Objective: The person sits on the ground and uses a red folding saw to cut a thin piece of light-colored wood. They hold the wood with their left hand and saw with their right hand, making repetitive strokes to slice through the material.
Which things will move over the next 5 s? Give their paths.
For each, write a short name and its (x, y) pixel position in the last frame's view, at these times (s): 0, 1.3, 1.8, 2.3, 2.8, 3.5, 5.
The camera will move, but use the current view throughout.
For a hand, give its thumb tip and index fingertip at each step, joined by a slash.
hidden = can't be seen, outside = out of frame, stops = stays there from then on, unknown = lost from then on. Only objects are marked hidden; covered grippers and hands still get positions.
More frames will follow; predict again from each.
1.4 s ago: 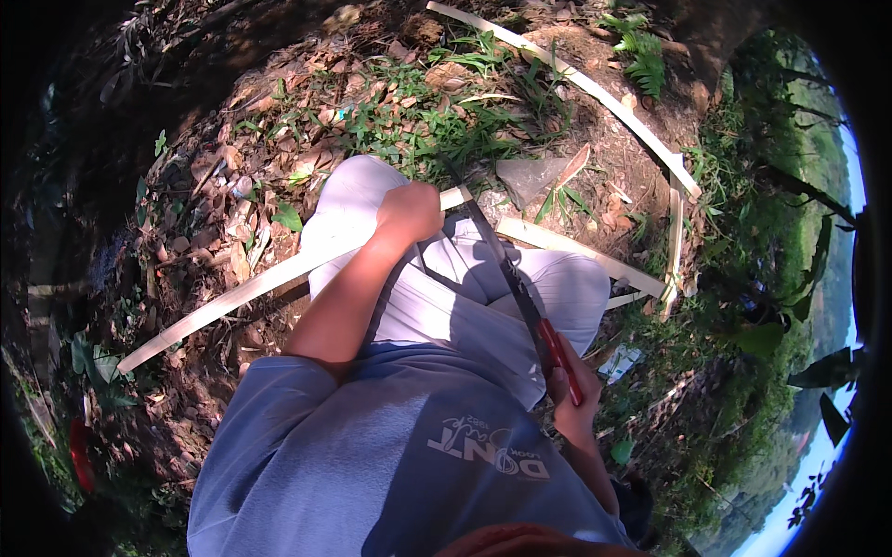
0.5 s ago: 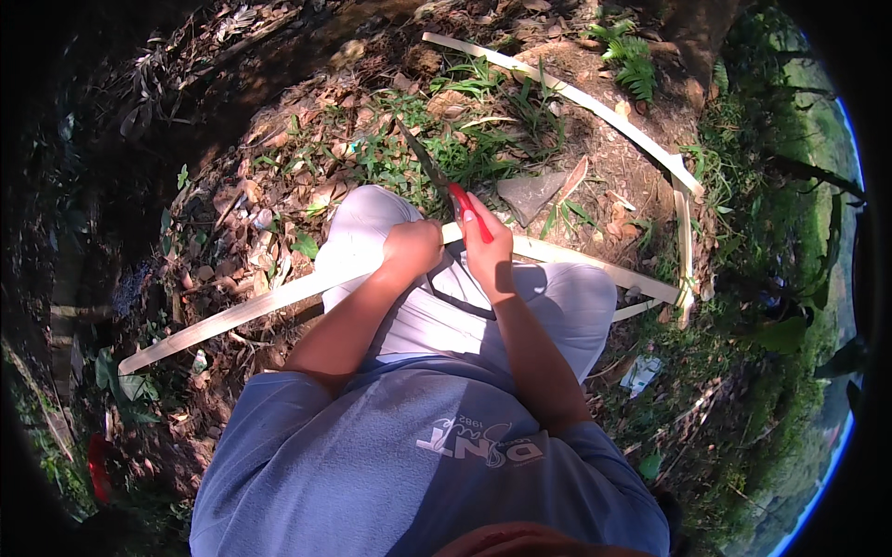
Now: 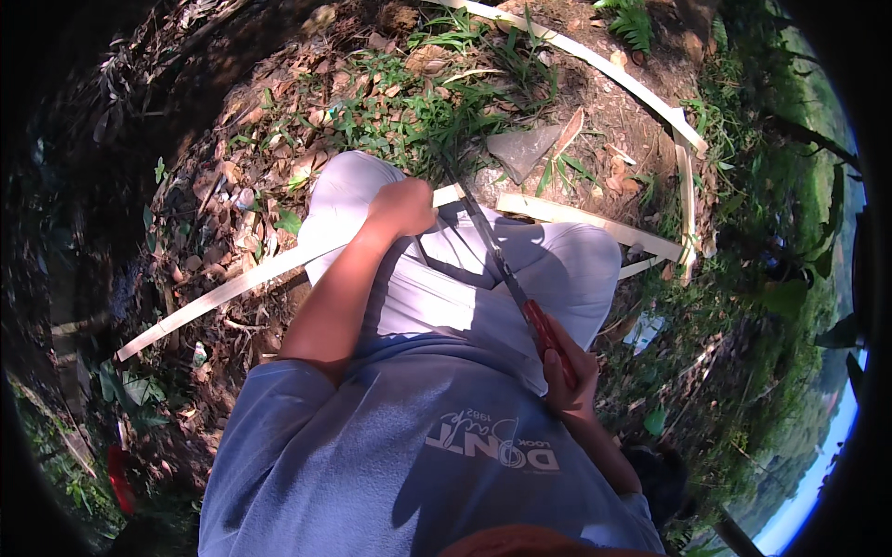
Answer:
red-handled hand saw: (509, 276) (469, 200) (469, 197) (581, 334) (478, 192) (554, 331) (448, 179)
long light-colored wood strip: (279, 265) (282, 256) (286, 266) (289, 270) (301, 252) (404, 172) (271, 265)
left hand: (427, 213)/(420, 208) (432, 212)/(416, 209) (417, 201)/(411, 200) (419, 206)/(406, 198) (413, 193)/(398, 189) (402, 184)/(391, 179) (433, 219)/(423, 216)
right hand: (551, 347)/(550, 316) (496, 249)/(498, 221) (496, 242)/(499, 218) (539, 346)/(543, 312) (457, 202)/(459, 172) (505, 334)/(517, 296) (465, 212)/(469, 189)

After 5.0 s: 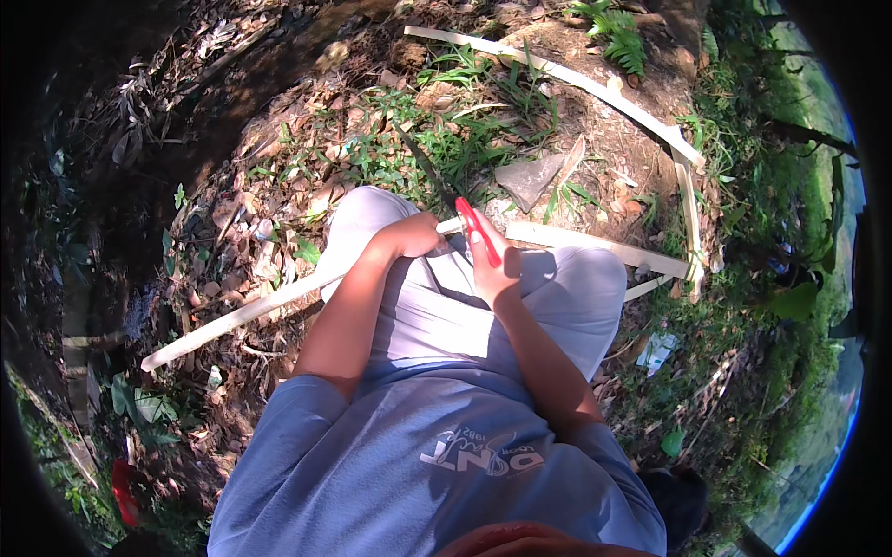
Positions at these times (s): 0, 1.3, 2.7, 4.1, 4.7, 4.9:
red-handled hand saw: (459, 207) (518, 289) (573, 183) stops
long light-colored wood strip: (293, 291) (336, 257) (286, 321) (507, 145) (557, 135) (557, 135)
left hand: (446, 248)/(436, 246) (388, 230)/(378, 234) (409, 212)/(395, 198) (403, 124)/(401, 99) (318, 296)/(287, 273) (310, 361)/(273, 345)
right hand: (475, 239)/(479, 217) (513, 350)/(526, 305) (432, 271)/(436, 223) (601, 167)/(581, 162) (684, 321)/(678, 311) (709, 333)/(704, 323)

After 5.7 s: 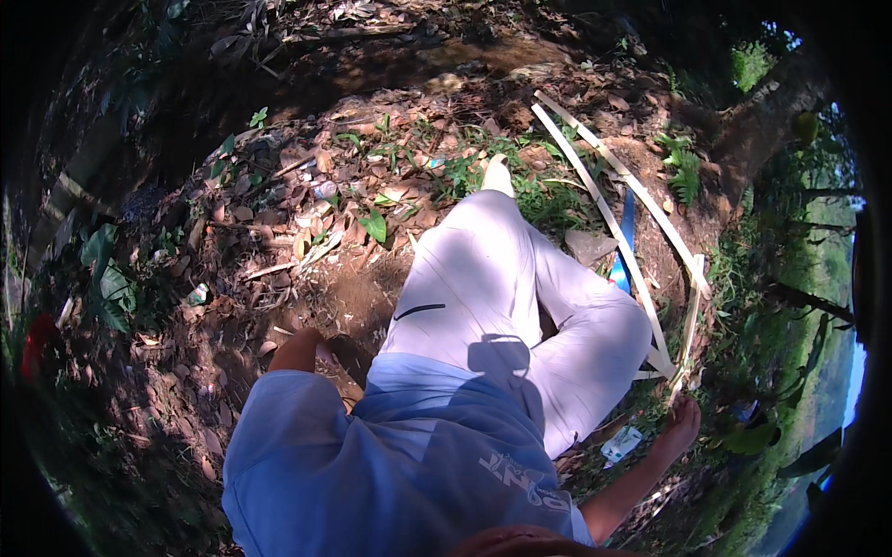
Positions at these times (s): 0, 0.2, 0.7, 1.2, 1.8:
left hand: (332, 366)/(320, 347) (322, 315)/(314, 305) (310, 259)/(296, 253) (314, 156)/(307, 156) (358, 125)/(350, 118)
right hand: (692, 400)/(689, 395) (648, 385)/(645, 383) (622, 363)/(623, 364) (622, 319)/(623, 322) (587, 250)/(593, 219)

